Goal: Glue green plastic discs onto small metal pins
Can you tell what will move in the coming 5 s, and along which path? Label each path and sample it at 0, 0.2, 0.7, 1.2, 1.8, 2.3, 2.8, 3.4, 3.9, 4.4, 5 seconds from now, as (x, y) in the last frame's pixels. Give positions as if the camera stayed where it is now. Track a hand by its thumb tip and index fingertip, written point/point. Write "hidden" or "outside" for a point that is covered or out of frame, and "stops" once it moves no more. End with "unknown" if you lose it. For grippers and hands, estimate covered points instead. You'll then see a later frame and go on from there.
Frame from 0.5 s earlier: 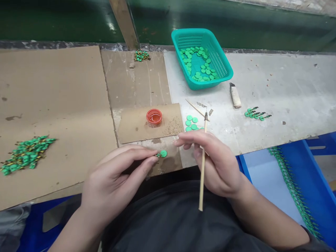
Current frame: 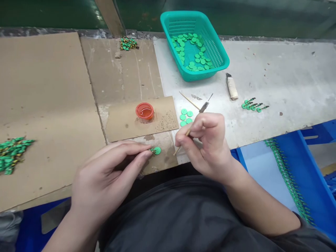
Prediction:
wooden glue applicator with metal tip: (194, 124) (189, 128) (193, 132) (196, 135) (172, 132) (157, 128) (180, 134) (157, 145) (180, 132) (204, 127) (210, 136)
small green and gold pin: (152, 150) (153, 149) (155, 149) (157, 150) hidden hidden (157, 152) (158, 151) (159, 151) (151, 154) (162, 165)
green plastic disc: (157, 150) (157, 150) (157, 150) (157, 150) (157, 150) (157, 150) (157, 150) (157, 150) (157, 150) (155, 156) (162, 173)
left hand: (148, 152)/(150, 153) (149, 152)/(152, 150) (151, 153)/(153, 151) (152, 158)/(155, 155) (150, 158)/(156, 154) (148, 157)/(156, 155) (149, 157)/(159, 152) (149, 157)/(154, 155) (152, 154)/(156, 154) (147, 153)/(146, 152) (167, 168)/(152, 163)
right hand: (181, 140)/(188, 136) (178, 143)/(193, 145) (179, 146)/(190, 142) (178, 145)/(179, 145) (168, 146)/(165, 149) (162, 141)/(155, 145) (175, 148)/(169, 148) (163, 152)/(152, 151) (172, 146)/(168, 149) (188, 134)/(191, 138) (195, 142)/(195, 147)

